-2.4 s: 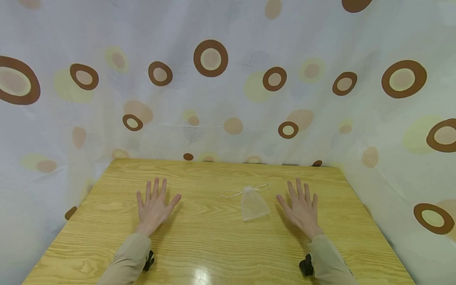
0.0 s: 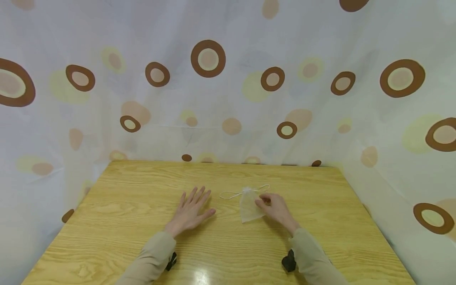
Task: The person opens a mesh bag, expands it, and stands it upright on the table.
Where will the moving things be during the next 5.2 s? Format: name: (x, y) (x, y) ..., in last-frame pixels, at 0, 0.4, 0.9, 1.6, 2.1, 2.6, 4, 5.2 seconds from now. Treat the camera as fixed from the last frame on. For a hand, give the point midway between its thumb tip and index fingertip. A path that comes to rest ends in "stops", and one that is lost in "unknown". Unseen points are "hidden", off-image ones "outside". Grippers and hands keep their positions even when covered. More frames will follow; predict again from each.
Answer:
white mesh drawstring bag: (251, 205) (249, 208) (241, 211) (234, 213) (232, 215) (234, 217) (235, 223) (233, 222)
left hand: (218, 198) (219, 197) (224, 191) (227, 190) (229, 190) (228, 192) (233, 197) (231, 196)
right hand: (262, 197) (262, 201) (253, 202) (248, 205) (247, 207) (247, 204) (241, 197) (243, 197)

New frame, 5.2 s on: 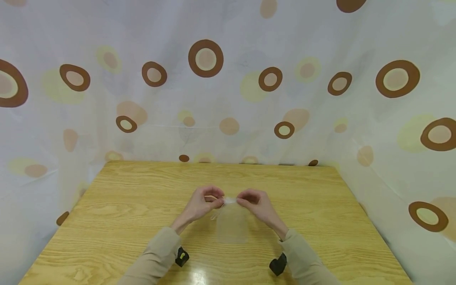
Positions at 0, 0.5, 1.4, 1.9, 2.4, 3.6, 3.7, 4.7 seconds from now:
left hand: (229, 197) (227, 197) (232, 200) (230, 200) (234, 204) (230, 207) stops

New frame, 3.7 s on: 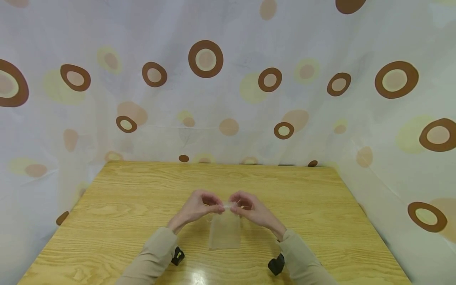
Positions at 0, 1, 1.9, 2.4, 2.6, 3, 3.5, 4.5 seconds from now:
white mesh drawstring bag: (225, 227) (229, 226) (223, 231) (224, 226) (224, 224) (226, 230) (228, 228) (240, 229)

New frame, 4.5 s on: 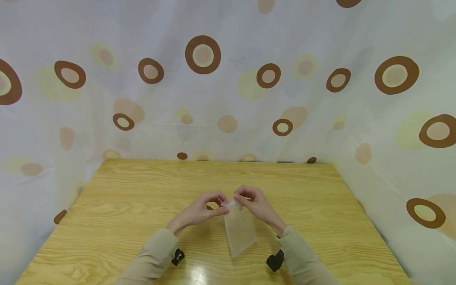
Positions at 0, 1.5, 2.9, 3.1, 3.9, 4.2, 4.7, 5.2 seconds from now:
white mesh drawstring bag: (239, 226) (227, 233) (229, 232) (228, 232) (231, 230) (230, 223) (231, 210) (231, 206)
left hand: (235, 206) (229, 207) (224, 208) (224, 208) (227, 207) (227, 204) (222, 192) (223, 184)
right hand: (239, 196) (238, 208) (244, 208) (243, 208) (243, 203) (240, 197) stops

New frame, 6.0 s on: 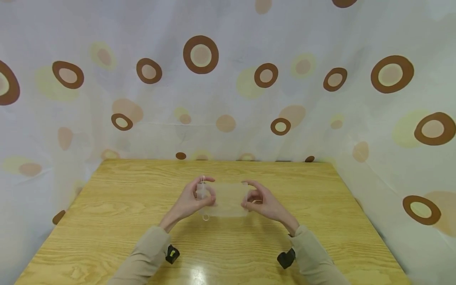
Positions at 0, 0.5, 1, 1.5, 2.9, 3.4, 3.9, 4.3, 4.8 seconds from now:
white mesh drawstring bag: (224, 199) (225, 206) (225, 216) (229, 215) (232, 220) (232, 220) stops
left hand: (221, 187) (222, 192) (227, 196) (231, 196) stops
right hand: (247, 191) (247, 196) (241, 194) stops

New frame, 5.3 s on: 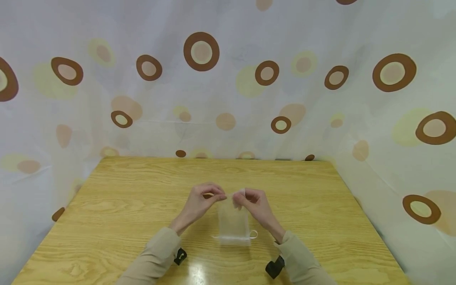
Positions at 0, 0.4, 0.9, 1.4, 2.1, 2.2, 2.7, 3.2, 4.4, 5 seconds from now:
white mesh drawstring bag: (234, 219) (233, 217) (233, 216) (227, 213) (228, 205) (229, 206) (227, 205) (229, 206) (232, 204) (228, 208)

